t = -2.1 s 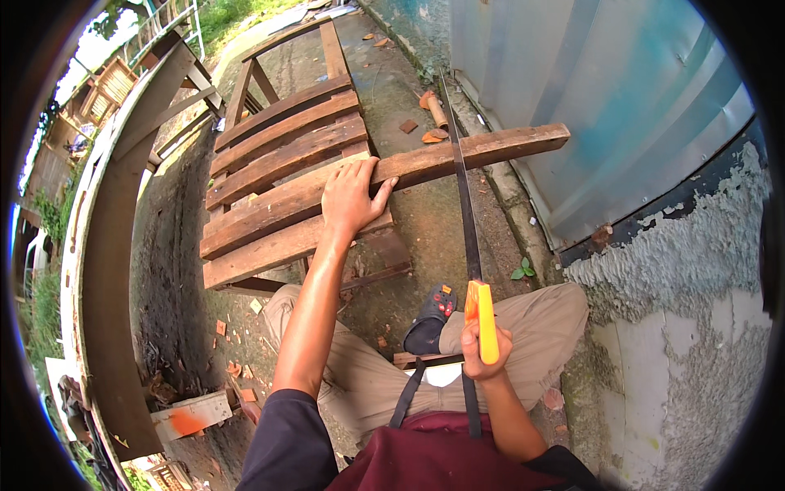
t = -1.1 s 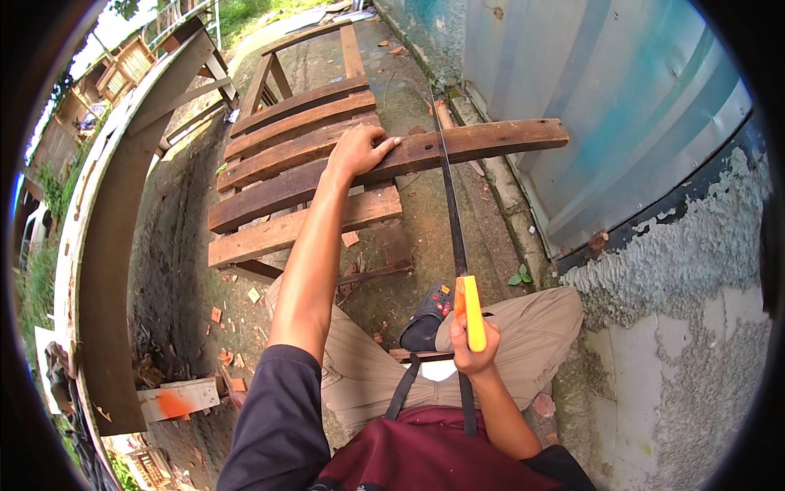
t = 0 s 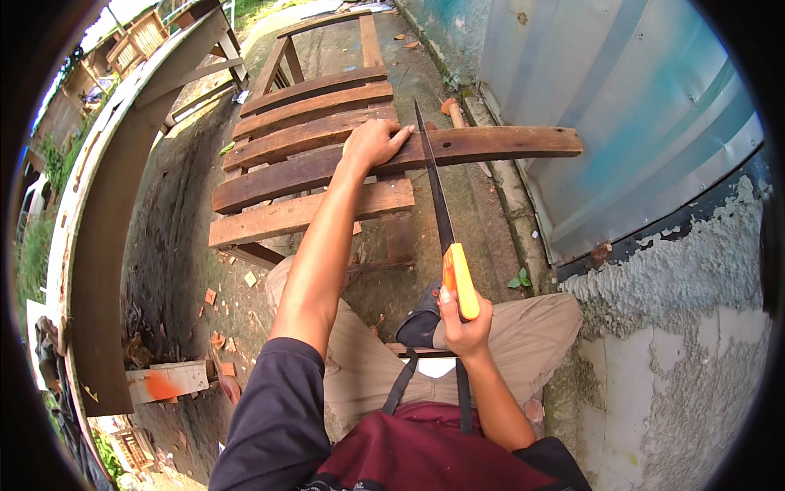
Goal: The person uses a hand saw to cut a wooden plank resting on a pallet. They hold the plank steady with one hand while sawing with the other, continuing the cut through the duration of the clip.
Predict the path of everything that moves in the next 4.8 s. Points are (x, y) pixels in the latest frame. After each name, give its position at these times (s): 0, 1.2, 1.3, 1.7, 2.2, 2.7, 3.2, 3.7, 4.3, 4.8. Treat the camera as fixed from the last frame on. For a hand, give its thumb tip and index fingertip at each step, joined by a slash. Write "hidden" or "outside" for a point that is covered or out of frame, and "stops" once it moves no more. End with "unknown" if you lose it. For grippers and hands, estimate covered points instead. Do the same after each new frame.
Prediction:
hand saw with yellow-orange handle: (444, 223) (443, 214) (439, 207) (438, 235) (462, 292) (484, 259) (452, 230) (445, 219) (458, 267) (452, 247)
left hand: (413, 129)/(400, 135) (419, 142)/(398, 141) (419, 143)/(399, 139) (420, 143)/(401, 139) (414, 151)/(402, 141) (413, 169)/(405, 143) stops
right hand: (441, 293)/(444, 301) (438, 277)/(442, 291) (435, 270)/(439, 284) (430, 304)/(438, 318) (461, 379)/(464, 385) (468, 343)/(472, 352) (453, 305)/(456, 317) (443, 302)/(460, 280) (460, 344)/(469, 339) (453, 316)/(459, 313)

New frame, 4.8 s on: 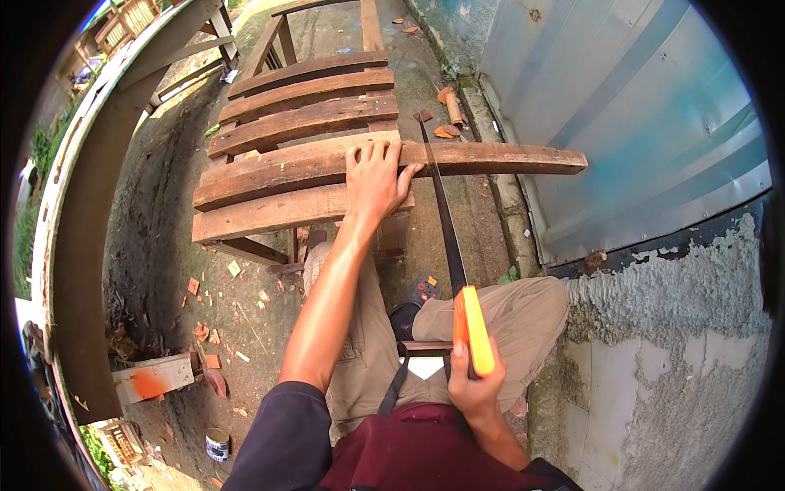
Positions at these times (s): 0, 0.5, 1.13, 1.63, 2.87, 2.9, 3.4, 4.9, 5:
hand saw with yellow-orange handle: (455, 255) (448, 251) (457, 282) (452, 281) (450, 212) (448, 182) (448, 197) (459, 258) (449, 207)
long brown wooden plank: (390, 160) (391, 160) (399, 157) (401, 156) (412, 160) (415, 158) (405, 153) stops
right hand: (453, 327)/(459, 323) (444, 320)/(454, 319) (455, 362)/(464, 355) (450, 354)/(457, 352) (461, 343)/(465, 346) (458, 311)/(461, 313) (453, 278)/(456, 278) (452, 338)/(457, 343) (446, 281)/(449, 286)

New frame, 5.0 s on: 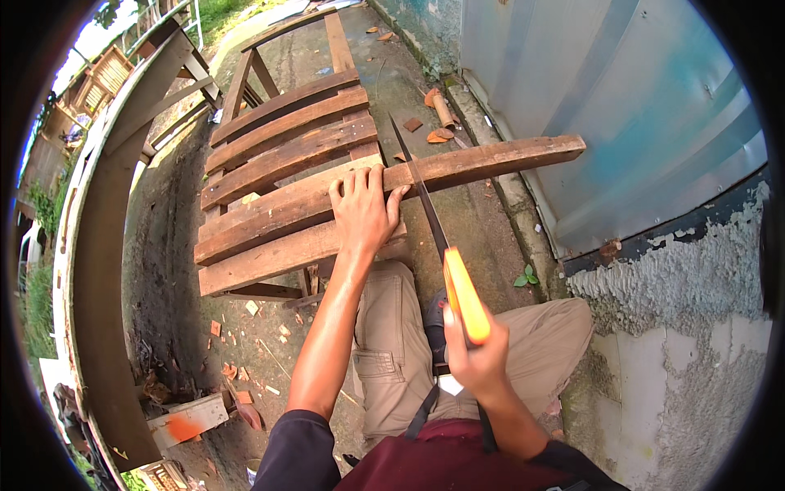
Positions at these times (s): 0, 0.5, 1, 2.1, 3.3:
hand saw with yellow-orange handle: (439, 233) (461, 278) (476, 300) (478, 264) (212, 305)
long brown wooden plank: (389, 183) (377, 186) (368, 191) (370, 193) (318, 217)
left hand: (400, 187)/(378, 164) (405, 186)/(381, 166) (408, 188)/(382, 166) (331, 208)/(308, 187) (206, 343)/(212, 328)
right hand: (445, 313)/(451, 316) (476, 369)/(475, 368) (483, 391)/(483, 381) (489, 360)/(492, 360) (308, 325)/(297, 318)

